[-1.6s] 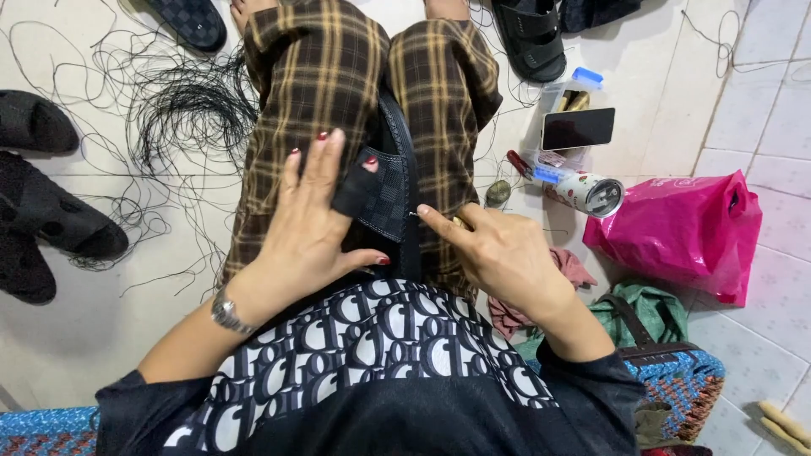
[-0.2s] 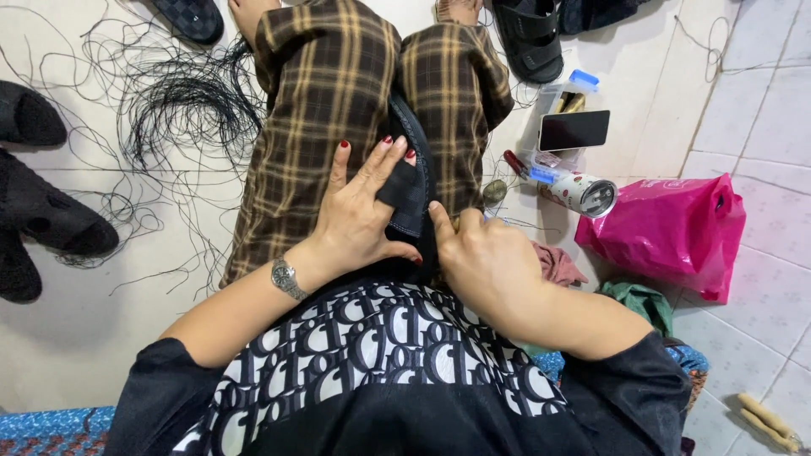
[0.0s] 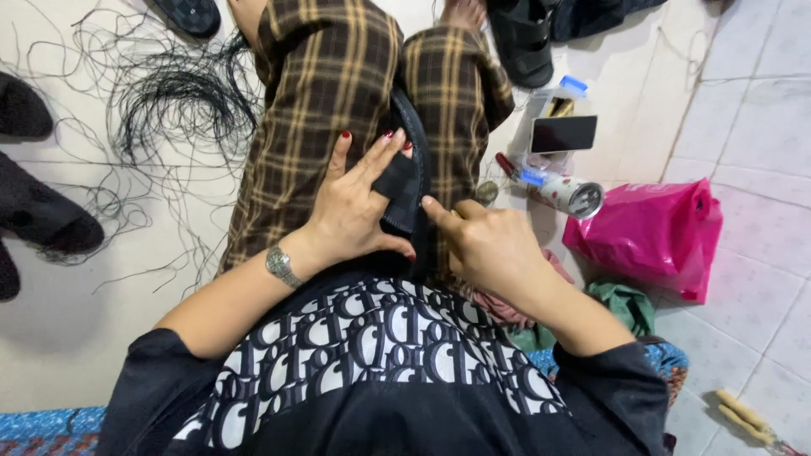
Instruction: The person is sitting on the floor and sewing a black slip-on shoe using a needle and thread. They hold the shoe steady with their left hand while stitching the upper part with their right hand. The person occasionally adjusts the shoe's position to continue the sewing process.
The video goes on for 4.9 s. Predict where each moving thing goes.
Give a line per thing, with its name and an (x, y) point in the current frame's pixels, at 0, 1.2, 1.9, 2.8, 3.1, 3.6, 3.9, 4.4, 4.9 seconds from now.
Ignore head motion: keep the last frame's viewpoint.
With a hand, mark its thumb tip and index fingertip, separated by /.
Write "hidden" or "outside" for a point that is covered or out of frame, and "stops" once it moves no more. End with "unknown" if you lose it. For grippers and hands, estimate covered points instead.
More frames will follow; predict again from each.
wooden-handled sewing awl: (454, 218) hidden (488, 241) hidden hidden (466, 230) (647, 200) (473, 210) (460, 210)
black sewing thread strand: hidden hidden hidden hidden hidden hidden hidden (434, 206) (415, 210)
left hand: (414, 261)/(411, 157) (360, 244)/(365, 230) (298, 222)/(293, 201) (113, 211)/(91, 222) (340, 244)/(344, 211) (330, 244)/(322, 238) (337, 242)/(338, 224) (355, 287)/(368, 258) (352, 292)/(318, 299)
right hand: (455, 232)/(427, 204) (444, 223)/(438, 212) (449, 255)/(445, 221) unknown

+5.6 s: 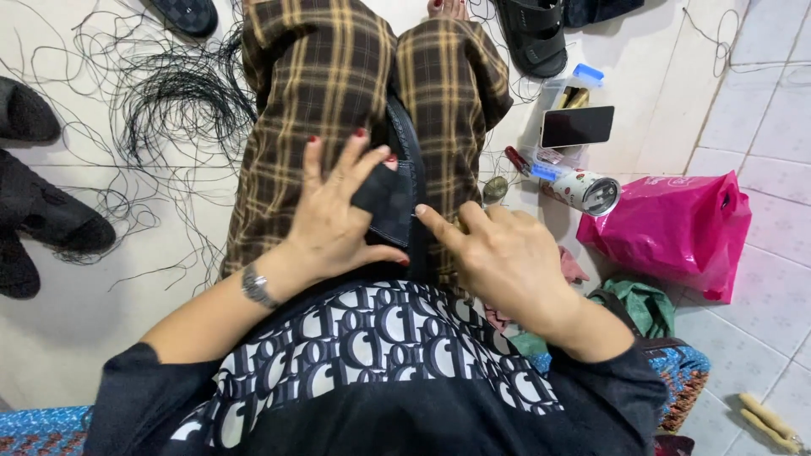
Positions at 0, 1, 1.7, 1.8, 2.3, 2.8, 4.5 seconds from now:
wooden-handled sewing awl: (459, 222) hidden hidden hidden (448, 212) (465, 258) (743, 269)
left hand: (409, 266)/(397, 164) (422, 249)/(392, 195) (356, 253)/(344, 227) (334, 290)/(336, 278) (387, 235)/(377, 236) (307, 237)/(303, 217) (321, 255)/(316, 215)
right hand: (464, 232)/(424, 207) (441, 225)/(430, 211) (451, 235)/(436, 225) (443, 231)/(435, 228) (445, 230)/(436, 224) (435, 254)/(436, 237) (753, 251)/(779, 231)

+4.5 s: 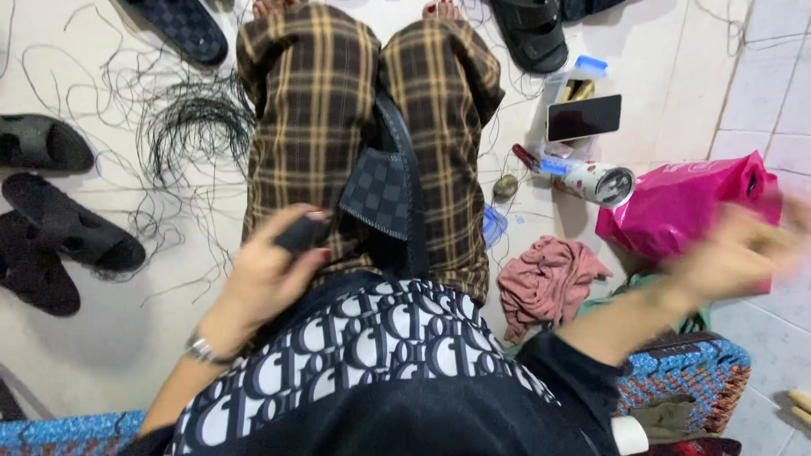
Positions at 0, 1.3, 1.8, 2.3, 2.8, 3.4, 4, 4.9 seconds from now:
wooden-handled sewing awl: (758, 243) (461, 212) (458, 218) (461, 220) (464, 222) (468, 234) (473, 247) (617, 188)
left hand: (323, 253)/(316, 215) (370, 252)/(340, 140) (422, 256)/(390, 158) (417, 248)/(402, 157) (327, 291)/(328, 275) (381, 240)/(380, 223) (298, 245)/(297, 229) (311, 253)/(293, 233)
right hand: (768, 223)/(793, 199) (472, 219)/(424, 199) (460, 232)/(430, 193) (440, 219)/(417, 203) (508, 198)/(506, 197) (439, 214)/(429, 207) (439, 255)/(435, 253) (700, 206)/(705, 175)

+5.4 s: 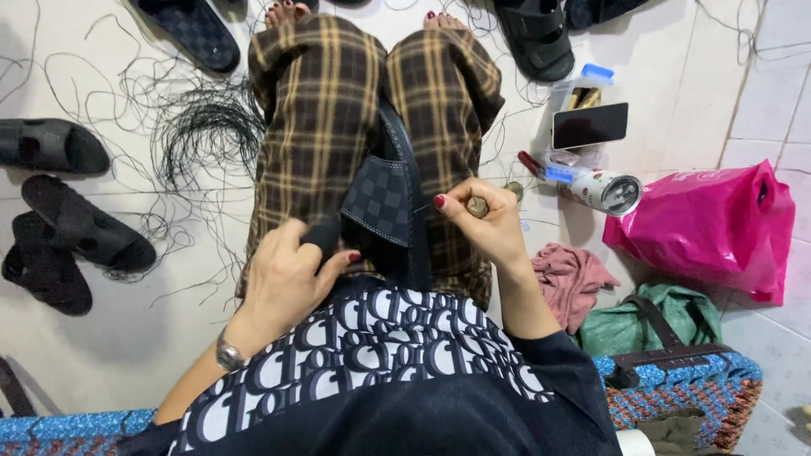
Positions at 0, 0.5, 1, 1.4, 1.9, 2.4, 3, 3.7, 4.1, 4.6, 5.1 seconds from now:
wooden-handled sewing awl: (476, 205) (458, 212) hidden hidden hidden hidden (470, 245) (468, 235) (467, 231) (445, 230) (465, 212)
left hand: (359, 263)/(329, 262) (214, 191)/(183, 204) (412, 253)/(386, 181) (414, 245)/(393, 175) (325, 275)/(335, 259) (384, 237)/(383, 227) (307, 235)/(300, 215) (179, 237)/(160, 238) (336, 293)/(344, 278) (347, 301)/(307, 320) (347, 241)/(323, 161)
right hand: (434, 201)/(442, 209) (464, 216)/(425, 193) (453, 223)/(418, 198) (418, 210)/(424, 207) (432, 222)/(424, 215) (450, 231)/(431, 207) (441, 253)/(435, 254) outside (439, 237)/(434, 205) (418, 211)/(422, 216) (462, 222)/(435, 199)

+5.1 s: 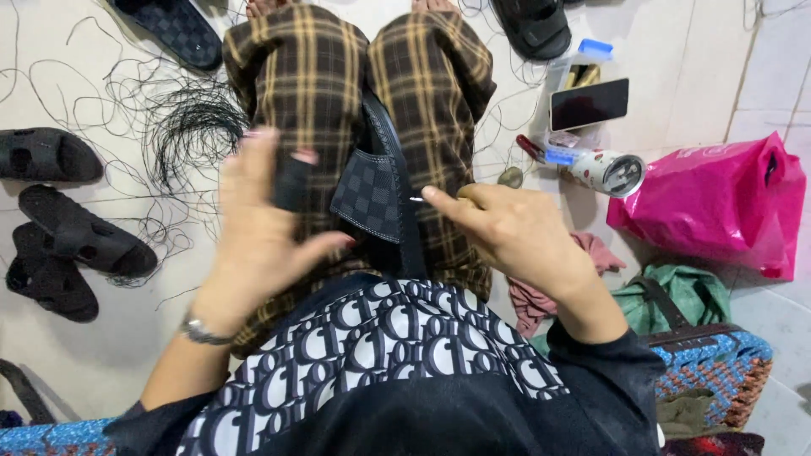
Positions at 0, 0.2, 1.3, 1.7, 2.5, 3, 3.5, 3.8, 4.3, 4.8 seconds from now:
black checkered slide sandal: (376, 193) (382, 190) (387, 171) (394, 175) (364, 204) (382, 201) (382, 192) stops
wooden-handled sewing awl: (461, 203) (455, 199) hidden hidden (455, 231) (482, 223) (507, 216) (499, 254) (801, 141) (466, 214)
black sewing thread strand: hidden hidden hidden hidden (355, 246) (335, 235) (316, 224) (306, 218) (663, 132) hidden
left hand: (342, 237)/(312, 156) (389, 255)/(356, 151) (389, 253)/(362, 215) (411, 296)/(374, 239) (367, 280)/(372, 259) (384, 237)/(376, 238) (253, 224)/(241, 208) (283, 225)/(277, 209) (131, 246)/(129, 244) (335, 275)/(330, 289)
right hand: (460, 212)/(430, 190) (468, 200)/(417, 187) (452, 188)/(445, 172) (458, 165)/(456, 154) (373, 272)/(367, 267) (431, 219)/(424, 214) (476, 236)/(476, 217) (472, 258)/(469, 254) (766, 122)/(763, 120) (430, 201)/(437, 208)

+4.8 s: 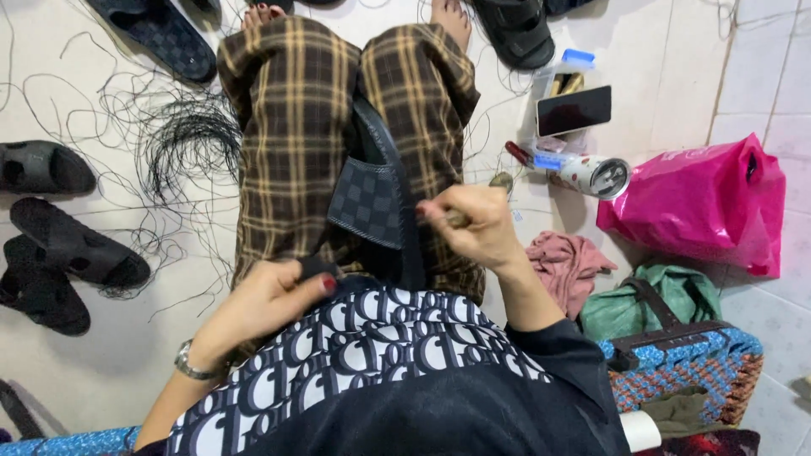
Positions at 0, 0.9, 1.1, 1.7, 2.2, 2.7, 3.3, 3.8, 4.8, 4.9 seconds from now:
black checkered slide sandal: (375, 199) (375, 199) (375, 199) (375, 204) (354, 205) stops
wooden-handled sewing awl: (454, 218) (445, 204) (444, 201) (433, 207) (423, 213) (444, 216) (439, 214) (435, 212) hidden hidden
left hand: (328, 281)/(323, 295) (252, 207)/(168, 153) (365, 254)/(324, 145) (412, 246)/(373, 176) (330, 243)/(309, 248) (344, 280)/(345, 267) (339, 252)/(334, 242) (330, 247)/(330, 243) (290, 254)/(284, 233) (292, 258)/(289, 239)
right hand: (419, 206)/(425, 213) (452, 208)/(403, 194) (460, 210)/(404, 193) (421, 213)/(403, 195) (435, 228)/(411, 192) (357, 272)/(345, 269) (538, 245)/(522, 230) (444, 227)/(416, 212) (477, 254)/(439, 218) (527, 268)/(493, 226)

